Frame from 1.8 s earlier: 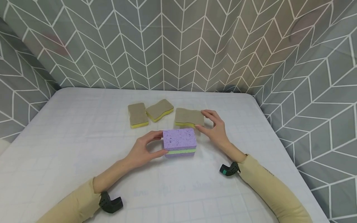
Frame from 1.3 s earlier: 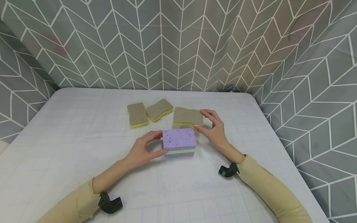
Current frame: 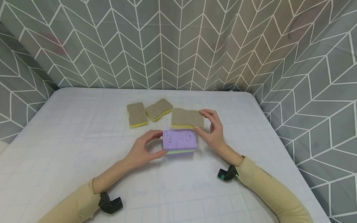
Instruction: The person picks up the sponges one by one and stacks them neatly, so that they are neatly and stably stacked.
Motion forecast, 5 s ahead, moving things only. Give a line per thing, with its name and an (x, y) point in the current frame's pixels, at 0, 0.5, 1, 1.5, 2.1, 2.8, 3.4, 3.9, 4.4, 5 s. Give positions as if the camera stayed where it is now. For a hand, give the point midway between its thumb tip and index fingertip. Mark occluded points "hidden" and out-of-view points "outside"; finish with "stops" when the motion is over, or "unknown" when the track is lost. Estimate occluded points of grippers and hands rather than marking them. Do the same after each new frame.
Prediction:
yellow sponge with grey scouring top: (187, 118) (180, 129) (179, 133) stops
right hand: (196, 120) (190, 128) (188, 132) (188, 133) (187, 131) stops

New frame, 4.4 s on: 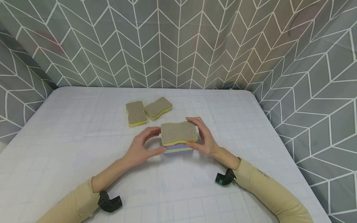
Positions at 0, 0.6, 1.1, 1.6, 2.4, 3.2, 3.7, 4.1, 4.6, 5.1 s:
yellow sponge with grey scouring top: (137, 113) (137, 113) (137, 113) (135, 112) (127, 105) stops
left hand: (162, 140) (162, 136) (154, 124) (149, 122) (147, 111) unknown

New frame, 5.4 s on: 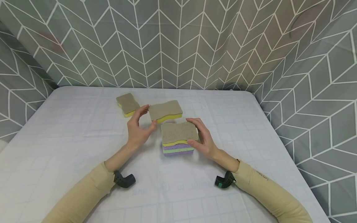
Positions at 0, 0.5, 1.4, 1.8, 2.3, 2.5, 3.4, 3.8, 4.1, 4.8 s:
yellow sponge with grey scouring top: (166, 111) (166, 111) (176, 122) (181, 128) stops
left hand: (150, 113) (149, 114) (157, 123) (163, 128) stops

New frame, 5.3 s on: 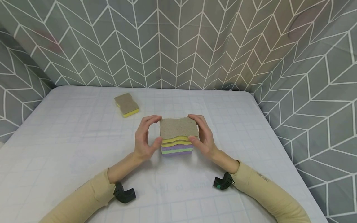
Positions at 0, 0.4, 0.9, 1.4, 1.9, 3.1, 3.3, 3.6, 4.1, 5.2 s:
yellow sponge with grey scouring top: (127, 105) (127, 105) (127, 105) (127, 105) (127, 104) (128, 103) (127, 103) (129, 102) (131, 101) (136, 98)
left hand: (159, 127) (152, 117) (138, 109) (128, 108) (125, 105) (125, 105) (126, 105) (127, 105) (128, 103) (134, 101)

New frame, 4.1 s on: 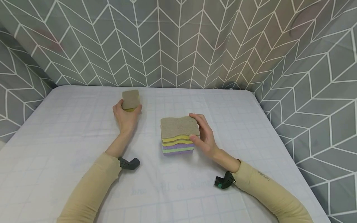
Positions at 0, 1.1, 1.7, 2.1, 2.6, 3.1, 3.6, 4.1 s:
yellow sponge with grey scouring top: (131, 100) (137, 96) (142, 96) (157, 100) (157, 106) (168, 114) (178, 122) hidden
left hand: (128, 102) (134, 100) (140, 101) (151, 106) (145, 110) (152, 116) (161, 122) unknown

